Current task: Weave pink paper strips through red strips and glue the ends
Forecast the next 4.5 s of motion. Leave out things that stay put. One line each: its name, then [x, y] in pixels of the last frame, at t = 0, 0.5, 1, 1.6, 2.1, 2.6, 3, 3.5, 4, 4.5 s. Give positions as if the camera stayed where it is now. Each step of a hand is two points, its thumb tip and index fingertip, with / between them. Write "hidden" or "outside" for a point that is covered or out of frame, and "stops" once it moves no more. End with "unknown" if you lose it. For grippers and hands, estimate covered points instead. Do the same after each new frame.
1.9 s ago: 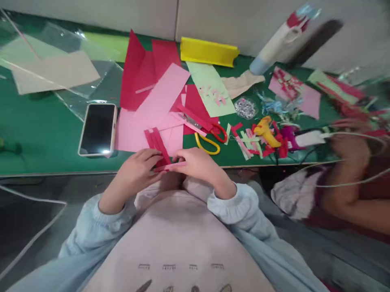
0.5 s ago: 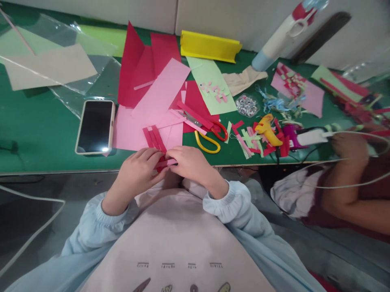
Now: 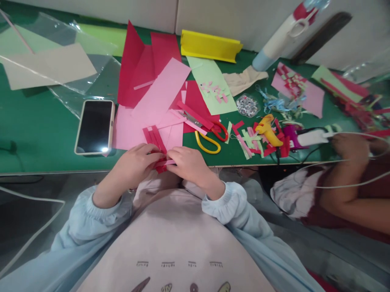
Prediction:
left hand: [154, 160]/[163, 159] [155, 160]/[163, 159] [157, 160]/[161, 157] [159, 157]/[163, 152] [157, 158]/[162, 154] [160, 159]/[162, 156] [158, 158]/[160, 156] [160, 160]/[161, 158] [164, 165]/[162, 160] [158, 154]/[163, 153]
right hand: [168, 163]/[169, 161] [169, 161]/[169, 160] [170, 162]/[169, 161] [169, 162]/[169, 160] [175, 160]/[172, 161] [174, 160]/[172, 162] [172, 161]/[170, 160] [172, 164]/[169, 156] [177, 162]/[174, 161] [175, 162]/[173, 162]

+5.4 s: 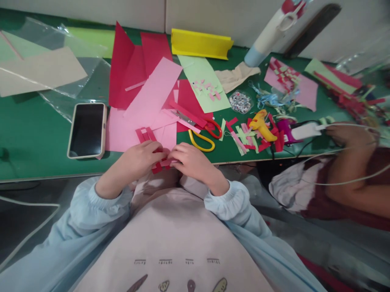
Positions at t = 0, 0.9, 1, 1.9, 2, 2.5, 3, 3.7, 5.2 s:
pink paper strip: [169, 161] [171, 164] [171, 164] [168, 157] [168, 157] [168, 156] [173, 160] [173, 159] [177, 159]
right hand: [171, 162]/[169, 160] [170, 168]/[168, 164] [170, 168]/[168, 164] [171, 160]/[170, 163] [172, 160]/[169, 163] [172, 158]/[168, 161] [174, 166]/[171, 157] [176, 161]/[178, 163] [175, 166]/[172, 168]

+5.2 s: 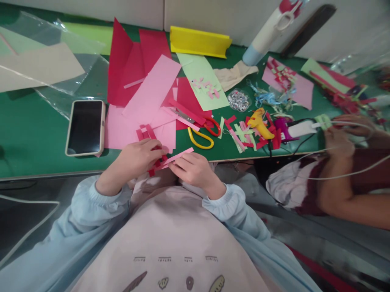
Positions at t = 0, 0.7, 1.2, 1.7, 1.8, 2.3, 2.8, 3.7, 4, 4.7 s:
red paper strip weaving: [148, 136] [148, 137] [148, 137] [148, 136] [149, 136] [148, 137] [148, 136] [149, 136] [149, 136] [151, 147]
pink paper strip: [177, 157] [174, 162] [175, 160] [174, 161] [174, 161] [174, 158] [173, 159] [171, 156] [171, 156] [169, 159]
left hand: [155, 155]/[166, 152] [156, 154]/[166, 152] [157, 155]/[165, 155] [159, 156]/[165, 155] [160, 156]/[165, 155] [160, 156]/[167, 153] [160, 156]/[162, 156] [161, 156]/[164, 154] [161, 157]/[167, 151] [141, 159]/[137, 167]
right hand: [175, 163]/[171, 165] [176, 166]/[177, 170] [177, 162]/[176, 166] [177, 163]/[179, 169] [177, 163]/[179, 169] [176, 160]/[178, 166] [174, 163]/[177, 167] [175, 162]/[175, 165] [175, 162]/[176, 166] [176, 159]/[178, 166]

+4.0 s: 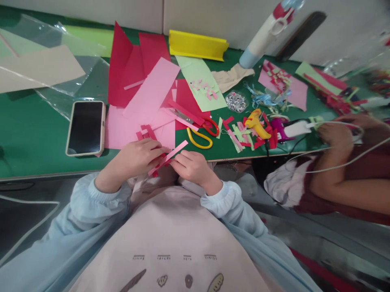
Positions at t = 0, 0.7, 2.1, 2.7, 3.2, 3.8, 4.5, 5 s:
red paper strip weaving: [149, 136] [151, 147] [152, 147] [151, 146] [150, 145] [151, 148] [149, 143] [150, 142]
pink paper strip: [171, 156] [168, 159] [166, 160] [165, 156] [162, 147] [164, 158] [163, 144] [161, 134]
left hand: [161, 157]/[167, 151] [142, 159]/[137, 167] [169, 166]/[172, 169] [165, 165]/[170, 168] [162, 162]/[169, 170] [164, 171]/[168, 172] [167, 171]/[169, 156] [165, 166]/[168, 157]
right hand: [174, 161]/[175, 165] [176, 159]/[178, 166] [172, 156]/[174, 158] [171, 150]/[172, 154] [171, 142]/[172, 147] [170, 151]/[174, 156] [169, 139]/[170, 145] [167, 128]/[170, 134]

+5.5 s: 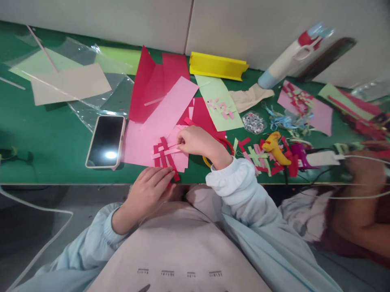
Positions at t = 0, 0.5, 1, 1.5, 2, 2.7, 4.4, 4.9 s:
red paper strip weaving: [165, 161] [165, 164] [165, 164] [165, 164] [166, 163] [167, 165] [171, 193] [171, 193]
pink paper strip: [175, 149] [175, 149] [172, 150] [172, 154] [174, 153] [173, 155] [176, 178] [183, 178]
left hand: [171, 184]/[175, 174] [145, 150]/[151, 142] [149, 164]/[148, 161] [155, 178]/[154, 186] [173, 189]/[172, 196] [176, 185]/[182, 186] [170, 185]/[169, 195] [172, 185]/[171, 195]
right hand: [182, 145]/[181, 149] [180, 141]/[179, 141] [170, 151]/[171, 144] [173, 159]/[174, 150] [178, 147]/[175, 150] [168, 145]/[166, 142] [160, 179]/[160, 176] [158, 172]/[161, 172]

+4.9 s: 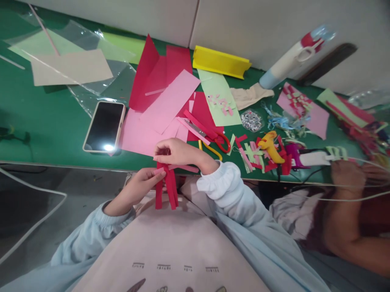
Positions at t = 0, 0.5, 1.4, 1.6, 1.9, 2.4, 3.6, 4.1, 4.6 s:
red paper strip weaving: [166, 180] [161, 179] [159, 179] [158, 177] [158, 174] [156, 174] [156, 176] [159, 175] [162, 171]
pink paper strip: [179, 166] [173, 164] [172, 164] [170, 162] [168, 160] [166, 157] [166, 159] [166, 158] [169, 156]
left hand: [168, 173]/[166, 183] [161, 170]/[162, 180] [159, 171]/[162, 178] [157, 168]/[164, 172] [161, 167]/[164, 168] [163, 166]/[164, 168] [162, 164]/[165, 165] [167, 162]/[168, 162] [158, 156]/[164, 161]
right hand: [154, 159]/[157, 160] [172, 161]/[174, 163] [173, 154]/[175, 157] [171, 152]/[174, 154] [168, 152]/[167, 149] [167, 157]/[161, 145] [164, 155]/[165, 155] [161, 152]/[165, 156] [161, 148]/[166, 152]

